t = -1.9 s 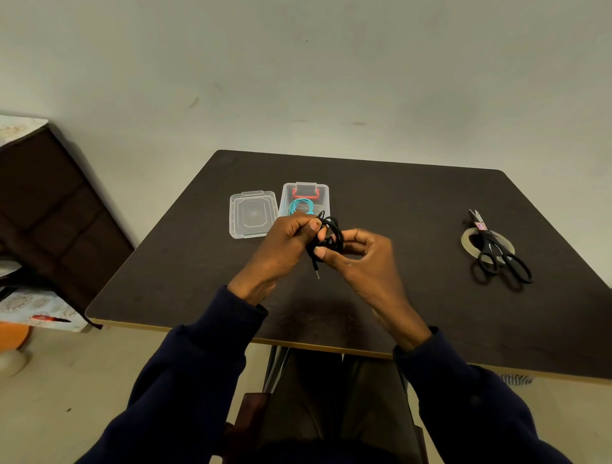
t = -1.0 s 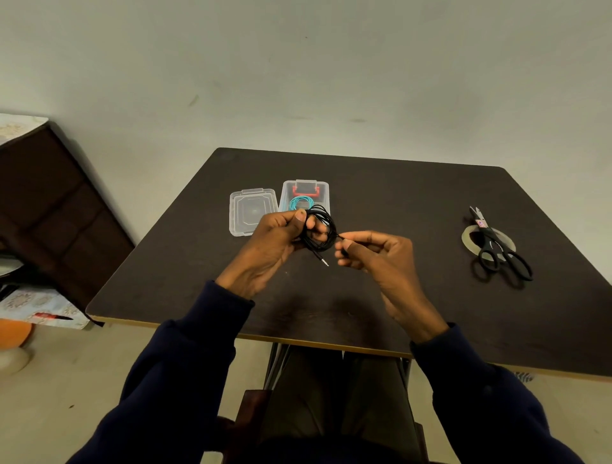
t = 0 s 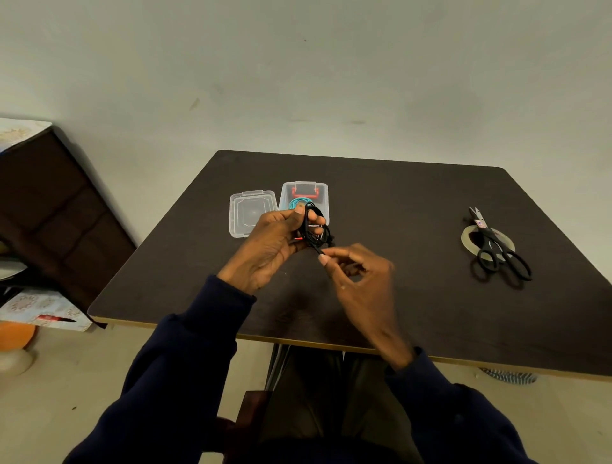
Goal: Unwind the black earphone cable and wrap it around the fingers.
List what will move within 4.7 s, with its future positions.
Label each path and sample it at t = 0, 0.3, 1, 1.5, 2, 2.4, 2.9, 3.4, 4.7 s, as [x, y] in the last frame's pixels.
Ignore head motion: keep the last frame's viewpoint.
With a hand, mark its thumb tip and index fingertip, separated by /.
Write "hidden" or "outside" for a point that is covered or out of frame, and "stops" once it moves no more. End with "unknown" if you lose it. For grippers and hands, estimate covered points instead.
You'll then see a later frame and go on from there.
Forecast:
black earphone cable: [317, 229] [319, 227] [319, 227] [319, 230] [320, 230] [319, 226] [321, 227] [323, 230] [334, 240]
left hand: [303, 207]/[318, 217] [304, 208]/[319, 219] [306, 209]/[322, 220] [310, 211]/[323, 223] [313, 209]/[320, 223] [311, 205]/[317, 218] [309, 211]/[313, 220] [309, 206]/[312, 224] [325, 220]/[325, 226]
right hand: [325, 259]/[325, 250] [334, 250]/[332, 246] [332, 254]/[331, 244] [327, 255]/[332, 249] [329, 256]/[333, 248] [330, 253]/[336, 241] [334, 257]/[337, 252] [356, 230]/[358, 218] [350, 244]/[350, 235]

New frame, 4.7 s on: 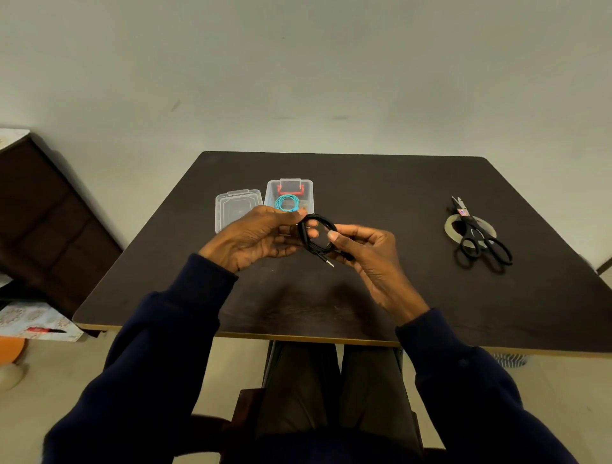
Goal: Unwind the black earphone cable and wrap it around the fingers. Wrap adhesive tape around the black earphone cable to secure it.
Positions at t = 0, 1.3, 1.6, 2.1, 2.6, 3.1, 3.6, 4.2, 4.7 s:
black earphone cable: [318, 234] [344, 236] [343, 240] [349, 240] [346, 236] [323, 232] [319, 227] [324, 215] [325, 218]
black-handled scissors: [473, 232] [481, 227] [475, 230] [433, 239] [429, 245] stops
roll of clear adhesive tape: [471, 231] [471, 231] [471, 231] [471, 231] [467, 226] [393, 219] [349, 237] [353, 234] [354, 233]
left hand: [306, 214]/[308, 220] [345, 219]/[342, 226] [342, 221]/[342, 228] [348, 224]/[347, 231] [344, 218]/[343, 225] [327, 210]/[325, 213] [324, 210]/[321, 214] [331, 206]/[331, 201] [329, 209]/[327, 204]
right hand: [333, 237]/[333, 228] [462, 233]/[466, 228] [451, 245]/[471, 233] [411, 252]/[431, 240] [440, 227]/[449, 226] [394, 215]/[394, 205] [354, 232]/[352, 219] [350, 221]/[350, 209] [350, 220]/[350, 209]

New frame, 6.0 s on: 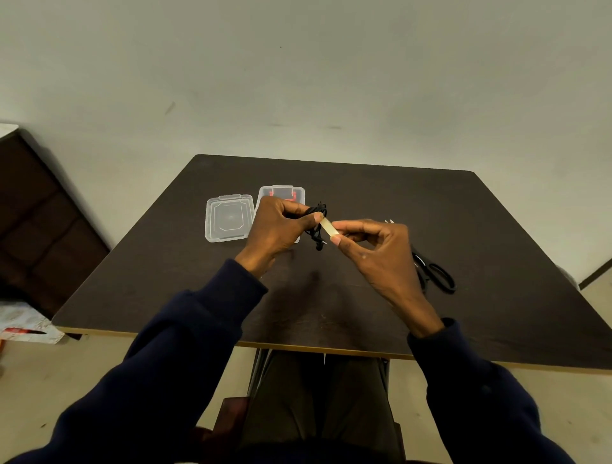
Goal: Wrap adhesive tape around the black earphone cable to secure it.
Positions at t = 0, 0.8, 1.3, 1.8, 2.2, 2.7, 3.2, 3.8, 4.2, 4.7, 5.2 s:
black earphone cable: [318, 226] [313, 228] [313, 232] [314, 235] [309, 235] [311, 235] [313, 237] [318, 253] [312, 252] [305, 247] [304, 249]
roll of clear adhesive tape: [336, 236] [334, 237] [334, 238] [333, 239] [334, 238] [332, 240] [332, 236] [328, 248] [324, 248] [317, 245] [317, 242]
left hand: [319, 216]/[321, 211] [318, 221]/[316, 216] [318, 219]/[317, 216] [313, 218]/[313, 216] [316, 222]/[314, 219] [318, 222]/[315, 216] [313, 221]/[312, 223] [321, 238]/[315, 234] [325, 247]/[320, 233] [323, 248]/[316, 231] [321, 248]/[313, 231]
right hand: [336, 236]/[337, 222] [335, 239]/[336, 226] [333, 243]/[334, 227] [331, 242]/[333, 227] [334, 244]/[335, 226] [333, 247]/[333, 229] [335, 243]/[333, 222] [324, 260]/[338, 219] [331, 230]/[329, 216] [324, 228]/[325, 221] [322, 229]/[326, 217]

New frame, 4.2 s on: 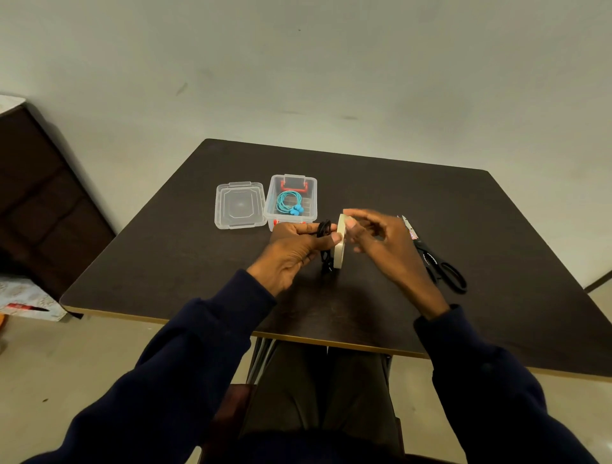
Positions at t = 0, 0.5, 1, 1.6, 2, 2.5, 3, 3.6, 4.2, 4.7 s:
black earphone cable: [326, 244] [319, 239] [318, 240] [317, 242] [313, 242] [312, 243] [314, 240] [322, 247] [311, 236] [307, 245]
roll of clear adhesive tape: [339, 241] [333, 238] [333, 234] [330, 236] [328, 237] [326, 241] [325, 244] [335, 239] [351, 225] [342, 244]
left hand: [340, 240]/[335, 226] [338, 241]/[331, 224] [336, 240]/[328, 223] [333, 238]/[325, 220] [332, 238]/[326, 221] [329, 239]/[322, 225] [330, 249]/[320, 227] [342, 261]/[333, 239] [321, 232]/[324, 222] [322, 227]/[320, 237]
right hand: [347, 223]/[344, 209] [339, 221]/[340, 214] [337, 221]/[342, 209] [333, 219]/[338, 206] [335, 222]/[338, 210] [336, 229]/[338, 214] [335, 233]/[336, 222] [343, 224]/[335, 230] [362, 207]/[345, 211] [343, 214]/[337, 240]

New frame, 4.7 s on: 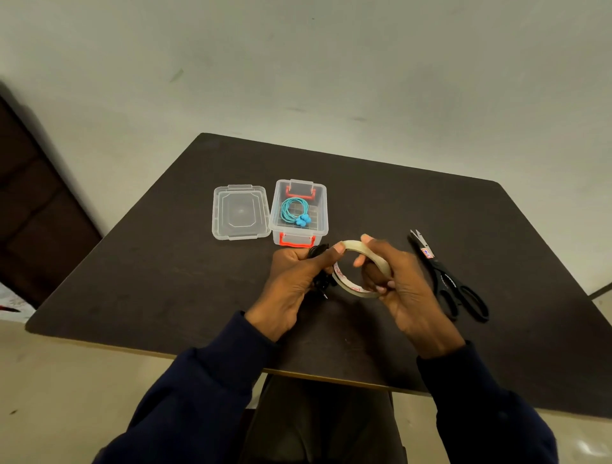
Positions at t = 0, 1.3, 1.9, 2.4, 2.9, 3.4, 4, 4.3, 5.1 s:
black earphone cable: [320, 268] [309, 259] [309, 254] [310, 258] [307, 258] [311, 253] [316, 258] [312, 256] [305, 256]
roll of clear adhesive tape: [361, 269] [350, 273] [349, 268] [352, 275] [346, 274] [349, 279] [352, 285] [350, 283] [345, 273]
left hand: [340, 249]/[335, 259] [337, 252]/[331, 246] [332, 246]/[327, 235] [337, 255]/[332, 241] [334, 253]/[328, 244] [338, 262]/[334, 249] [345, 272]/[340, 257] [339, 266]/[334, 251] [328, 252]/[329, 244]
right hand: [364, 235]/[356, 265] [362, 258]/[331, 269] [362, 258]/[340, 262] [357, 244]/[350, 280] [354, 261]/[324, 266] [367, 266]/[339, 279] [352, 254]/[351, 288] [358, 259]/[341, 282] [361, 254]/[337, 255]

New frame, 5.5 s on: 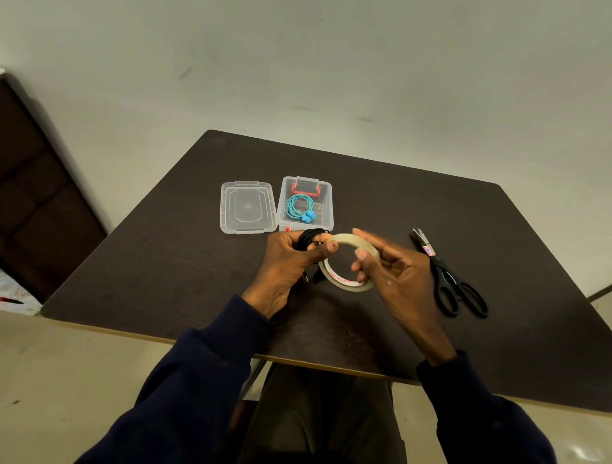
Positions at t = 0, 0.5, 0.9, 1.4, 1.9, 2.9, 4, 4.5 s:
roll of clear adhesive tape: [349, 262] [351, 274] [347, 254] [350, 262] [354, 260] [355, 259] [349, 255] [342, 256]
left hand: [335, 245]/[331, 239] [338, 255]/[334, 244] [329, 240]/[331, 240] [333, 246]/[332, 241] [332, 244]/[334, 246] [332, 239]/[331, 235] [326, 236]/[325, 232] [324, 235]/[325, 243]
right hand: [361, 253]/[359, 229] [357, 252]/[345, 242] [360, 249]/[361, 221] [364, 246]/[356, 228] [359, 241]/[363, 224] [366, 245]/[371, 228] [370, 249]/[374, 227] [349, 253]/[358, 225]

